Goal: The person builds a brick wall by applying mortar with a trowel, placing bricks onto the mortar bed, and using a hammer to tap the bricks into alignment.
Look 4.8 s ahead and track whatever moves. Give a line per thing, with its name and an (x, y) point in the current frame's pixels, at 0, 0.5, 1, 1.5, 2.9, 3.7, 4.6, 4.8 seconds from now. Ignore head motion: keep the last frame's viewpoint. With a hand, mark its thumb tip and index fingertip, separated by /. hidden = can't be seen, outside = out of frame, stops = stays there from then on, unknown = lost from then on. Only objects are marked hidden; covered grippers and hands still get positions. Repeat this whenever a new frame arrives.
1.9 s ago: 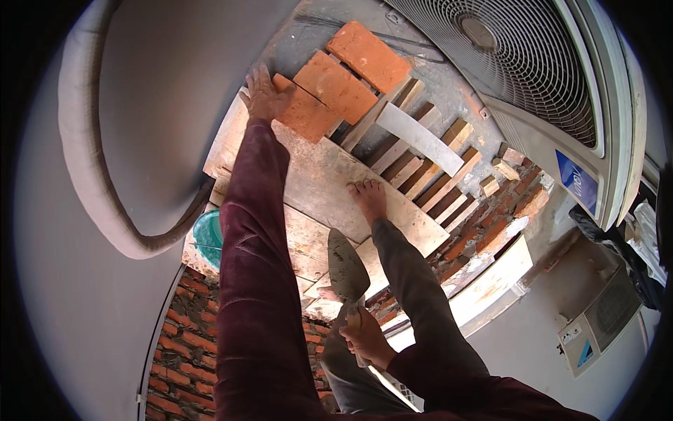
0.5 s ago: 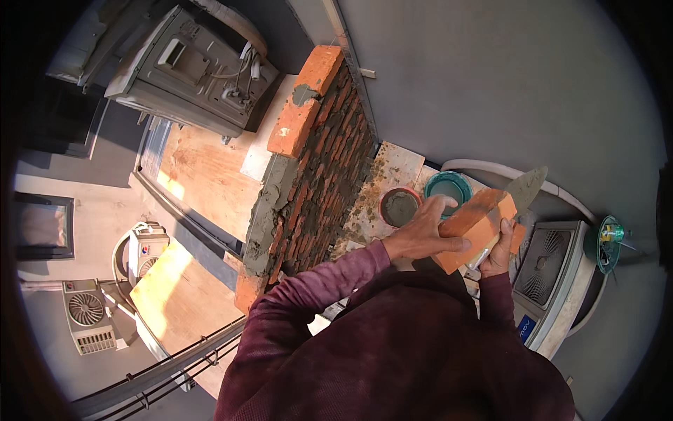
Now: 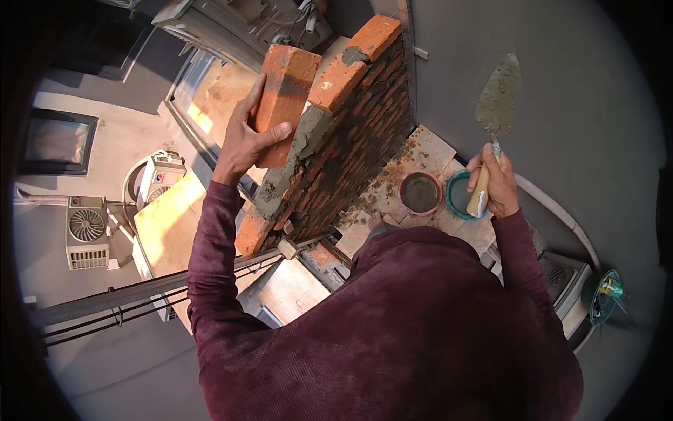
mortar trowel with wooden handle: (495, 121) (489, 208) (430, 125) (289, 74) (284, 87) (287, 94) (255, 73) (269, 132)
orange brick with dark stripe: (282, 103) (287, 135) (300, 135) (301, 135) (299, 150) (294, 143) (286, 140) (293, 146)
left hand: (298, 132)/(270, 82) (297, 160)/(282, 128) (310, 160)/(296, 129) (302, 158)/(292, 128) (294, 165)/(282, 143) (290, 167)/(276, 160) (281, 163)/(275, 152) (293, 173)/(294, 153)
right hand: (487, 145)/(478, 156) (481, 221)/(483, 227) (429, 159)/(426, 159) (281, 88)/(287, 77) (277, 129)/(282, 119) (281, 125)/(283, 111) (274, 98)/(273, 89) (286, 117)/(280, 114)

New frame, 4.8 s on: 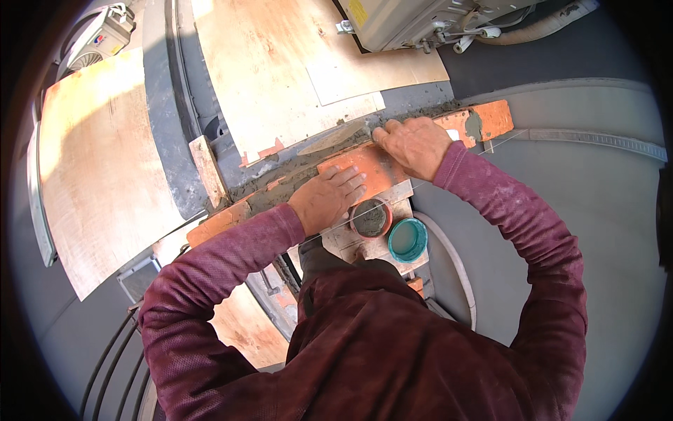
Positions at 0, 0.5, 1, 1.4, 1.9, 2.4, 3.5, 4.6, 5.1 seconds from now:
mortar trowel with wooden handle: (352, 135) (443, 127) (406, 183) (415, 229) (407, 259) (410, 247) (391, 226) (370, 216) (354, 232)
red-orange mortar bucket: (370, 218) (370, 218) (370, 218) (370, 218) (370, 218) (370, 218) (375, 223) (355, 219) (350, 222)
left hand: (347, 208)/(362, 185) (339, 194)/(361, 180) (412, 270)/(413, 213) (335, 328)/(321, 317) (329, 325)/(321, 309) (336, 232)/(318, 221) (353, 215)/(352, 217) (336, 217)/(334, 220) (331, 217)/(331, 219)
right hand: (397, 146)/(393, 134) (469, 139)/(461, 131) (434, 202)/(434, 193) (429, 245)/(426, 238) (402, 272)/(407, 269) (414, 256)/(412, 255) (395, 243)/(396, 237) (379, 229)/(377, 221) (362, 244)/(359, 237)

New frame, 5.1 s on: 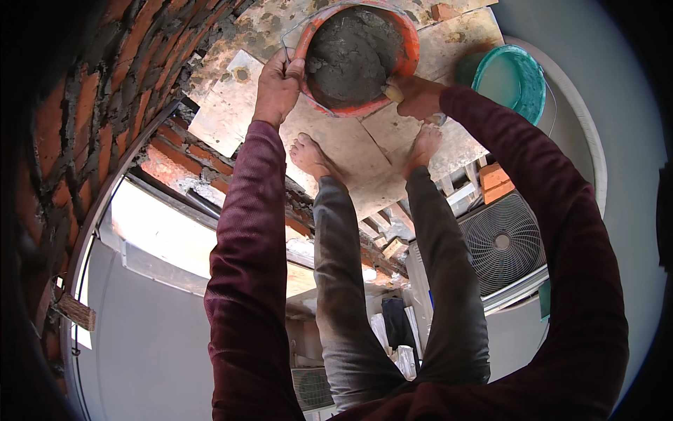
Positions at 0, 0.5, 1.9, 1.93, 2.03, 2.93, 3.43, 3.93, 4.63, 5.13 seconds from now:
mortar trowel with wooden handle: (381, 82) (361, 73) (383, 60) (380, 57) (385, 74) (513, 112) (438, 48) (397, 99) (418, 60) (426, 70)
red-orange mortar bucket: (355, 59) (351, 48) (372, 49) (378, 48) (379, 45) (437, 63) (418, 63) (385, 57) (400, 52) (394, 54)
left hand: (300, 60)/(302, 64) (292, 61)/(297, 65) (325, 60)/(324, 60) (329, 55)/(329, 58) (331, 53)/(333, 58) (388, 58)/(383, 60) (366, 50)/(361, 52) (329, 55)/(331, 67) (352, 53)/(352, 67) (349, 63)/(351, 70)
right hand: (406, 109)/(395, 92) (377, 78)/(363, 78) (398, 79)/(404, 87) (396, 75)/(401, 84) (397, 86)/(401, 88) (527, 143)/(525, 127) (452, 80)/(449, 62) (406, 122)/(407, 115) (432, 83)/(426, 86) (437, 76)/(443, 93)

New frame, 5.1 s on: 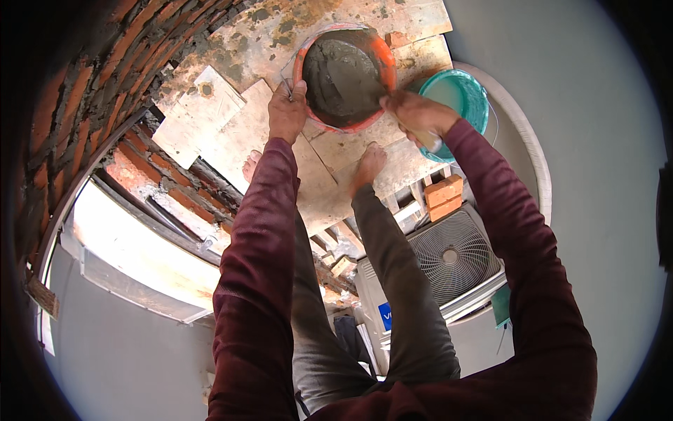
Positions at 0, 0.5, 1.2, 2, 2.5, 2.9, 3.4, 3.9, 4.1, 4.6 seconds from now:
mortar trowel with wooden handle: (370, 93) (381, 81) (372, 104) (332, 101) (329, 82) (335, 71) (341, 73) (339, 92) (358, 101) (336, 105)
red-orange mortar bucket: (344, 78) (351, 80) (342, 85) (323, 78) (320, 67) (316, 75) (320, 71) (320, 73) (319, 72) (318, 79)
left hand: (303, 85)/(305, 92) (316, 77)/(310, 79) (306, 82)/(304, 85) (267, 87)/(273, 94) (280, 62)/(277, 71) (281, 71)/(281, 84) (285, 72)/(286, 79) (299, 67)/(293, 71) (292, 71)/(288, 77) (293, 76)/(290, 78)
right hand: (379, 98)/(385, 113) (398, 88)/(398, 78) (394, 121)/(394, 116) (349, 101)/(341, 103) (339, 107)/(341, 103) (341, 96)/(347, 98) (344, 92)/(349, 105) (344, 98)/(356, 114) (382, 110)/(387, 105) (348, 126)/(346, 111)

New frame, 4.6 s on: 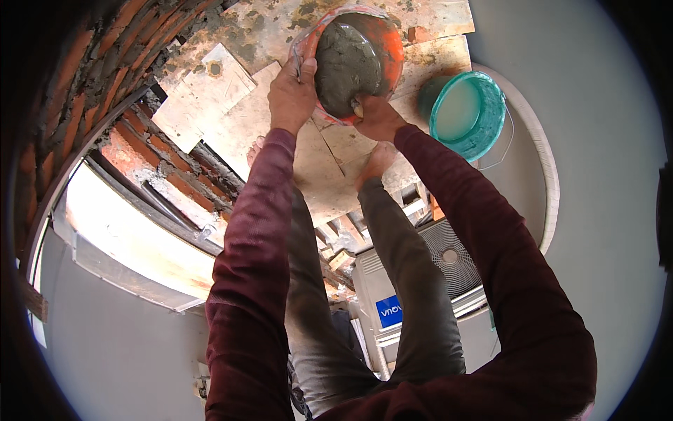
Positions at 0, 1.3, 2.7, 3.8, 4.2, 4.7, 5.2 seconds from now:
red-orange mortar bucket: (349, 64) (283, 80) stops
left hand: (311, 60)/(306, 63) (316, 315)/(315, 312) (210, 327)/(219, 313) (202, 333)/(209, 321) (198, 326)/(205, 308) (200, 320)/(209, 304) (196, 347)/(202, 333)

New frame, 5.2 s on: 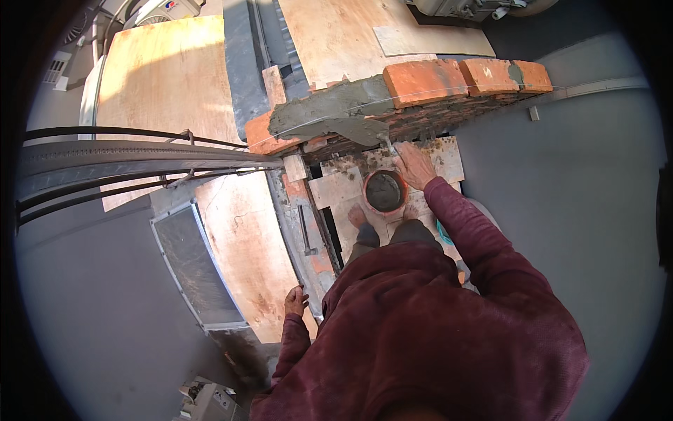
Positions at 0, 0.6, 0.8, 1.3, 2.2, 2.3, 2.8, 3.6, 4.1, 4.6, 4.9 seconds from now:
mortar trowel with wooden handle: (370, 136) (380, 52) (335, 79) (337, 100) (433, 245) (444, 257) (431, 284) (429, 303) (515, 298) (565, 227) (513, 222)
orange brick: hidden hidden hidden hidden (454, 279) (454, 279) (454, 279) (457, 276) (500, 281) (502, 162) (340, 53)
left hand: (298, 286)/(301, 285) (326, 251)/(330, 251) (324, 256)/(329, 254) (328, 281)/(331, 279) (343, 244)/(334, 244) (365, 237)/(358, 234) (459, 266)/(458, 263) (455, 269)/(450, 270) (488, 270)/(485, 259) (490, 192)/(482, 95) (325, 75)/(322, 17)
right hand: (397, 159)/(398, 147) (417, 74)/(411, 61) (358, 98)/(361, 90) (395, 126)/(394, 106) (427, 260)/(422, 261) (436, 269)/(431, 270) (430, 282)/(426, 280) (428, 296)/(423, 298) (488, 297)/(495, 298) (530, 256)/(538, 245) (491, 245)/(497, 241)

